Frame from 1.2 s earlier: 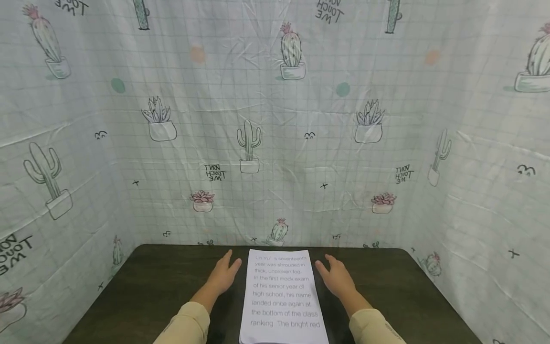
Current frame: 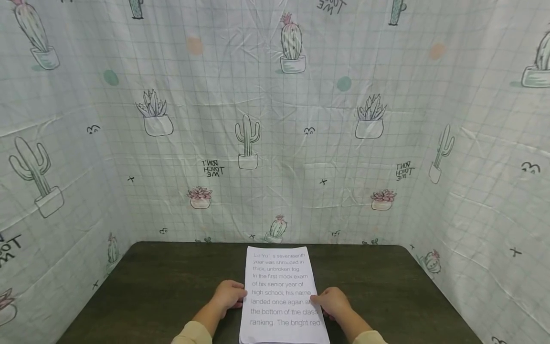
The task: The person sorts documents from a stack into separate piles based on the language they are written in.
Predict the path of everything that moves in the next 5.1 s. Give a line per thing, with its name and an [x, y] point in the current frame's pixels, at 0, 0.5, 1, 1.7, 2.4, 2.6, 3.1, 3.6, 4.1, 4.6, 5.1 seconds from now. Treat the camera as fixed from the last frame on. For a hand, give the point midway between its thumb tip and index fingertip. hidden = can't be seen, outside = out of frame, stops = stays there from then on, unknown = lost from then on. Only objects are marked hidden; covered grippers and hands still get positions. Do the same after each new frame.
white sheet with English text: [280, 290] [280, 292] [278, 286] [277, 275] [306, 265] [316, 264] [338, 270] [357, 280] [359, 285] stops
left hand: [255, 289] [256, 292] [255, 288] [253, 280] [278, 272] [288, 271] [312, 275] [332, 291] [342, 301] [333, 294] [272, 272]
right hand: [324, 301] [324, 303] [323, 296] [323, 282] [351, 278] [361, 278] [387, 281] [405, 288] [407, 293] [409, 286] [358, 276]

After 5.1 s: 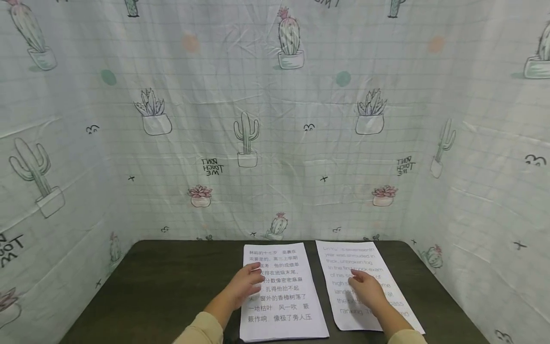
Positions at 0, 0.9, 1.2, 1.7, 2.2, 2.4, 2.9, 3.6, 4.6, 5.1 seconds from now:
white sheet with Chinese text: [278, 286] [278, 286] [278, 286] [277, 287] [277, 285] [277, 283] [277, 279] [271, 267] [226, 266] [206, 272]
left hand: [273, 269] [248, 281] [249, 286] [254, 290] [252, 288] [253, 285] [254, 279] [246, 274] [199, 274] [177, 278]
right hand: [359, 273] [324, 284] [323, 293] [321, 295] [321, 295] [321, 294] [322, 293] [319, 275] [274, 273] [252, 279]

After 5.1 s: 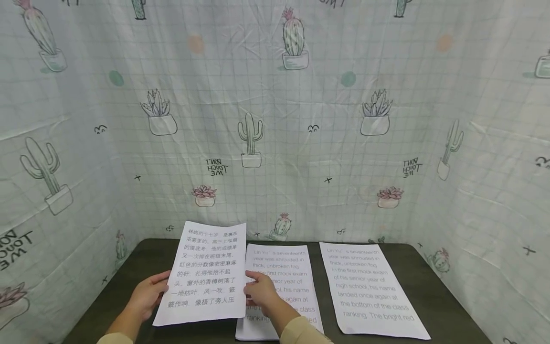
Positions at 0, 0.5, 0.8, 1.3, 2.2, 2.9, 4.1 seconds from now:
white sheet with Chinese text: [209, 271] [201, 276] [198, 281] stops
left hand: [181, 277] [173, 281] [171, 286] [168, 285] [201, 272] [240, 273] [249, 289]
right hand: [255, 279] [246, 286] [241, 291] [239, 292] [262, 276] [292, 274] [327, 293]

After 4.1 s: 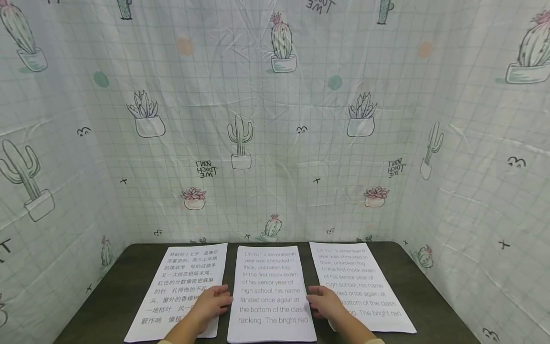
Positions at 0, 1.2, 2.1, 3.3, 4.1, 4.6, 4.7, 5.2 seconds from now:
white sheet with English text: [270, 290] [269, 291] [270, 289] [272, 274] [291, 271] [309, 268] [313, 267] [327, 266]
left hand: [240, 291] [243, 303] [244, 300] [246, 289] [264, 285] [284, 282] [287, 282] [303, 282]
right hand: [317, 292] [315, 307] [315, 307] [320, 295] [340, 288] [360, 287] [363, 286] [379, 286]

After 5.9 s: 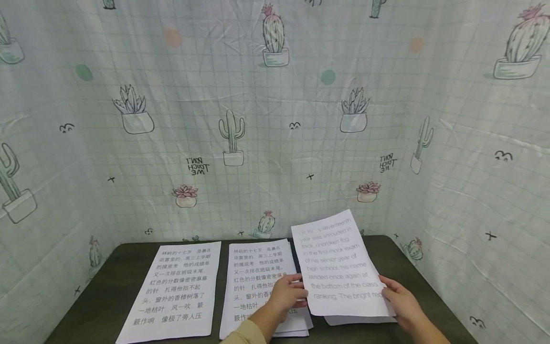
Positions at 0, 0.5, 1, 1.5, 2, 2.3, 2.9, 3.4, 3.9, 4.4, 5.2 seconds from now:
white sheet with English text: [337, 266] [343, 271] [346, 279] stops
left hand: [314, 283] [325, 292] [328, 298] [332, 299] [328, 293] [315, 286] [276, 271] [251, 265] [230, 265] [228, 275] [234, 291]
right hand: [388, 283] [396, 289] [398, 292] [396, 290] [399, 284] [393, 279] [370, 271] [350, 265] [332, 261] [322, 269] [316, 289]

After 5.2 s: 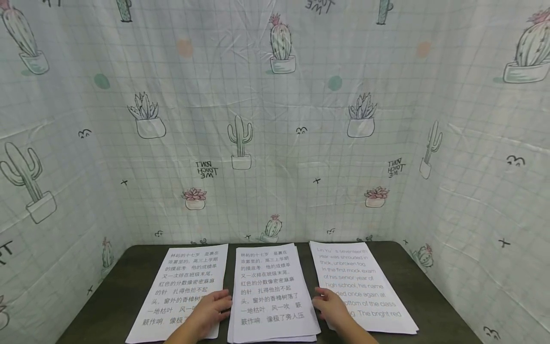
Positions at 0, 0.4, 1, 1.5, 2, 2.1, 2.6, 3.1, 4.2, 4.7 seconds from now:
white sheet with Chinese text: [270, 288] [270, 289] [271, 290] [271, 288] [271, 285] [271, 285] [272, 282] [269, 274] [225, 270] [205, 273]
left hand: [241, 294] [243, 301] [247, 302] [246, 303] [246, 301] [245, 300] [247, 294] [240, 286] [194, 285] [173, 287]
right hand: [322, 294] [321, 303] [318, 307] [319, 305] [319, 301] [319, 301] [319, 298] [318, 289] [274, 280] [253, 282]

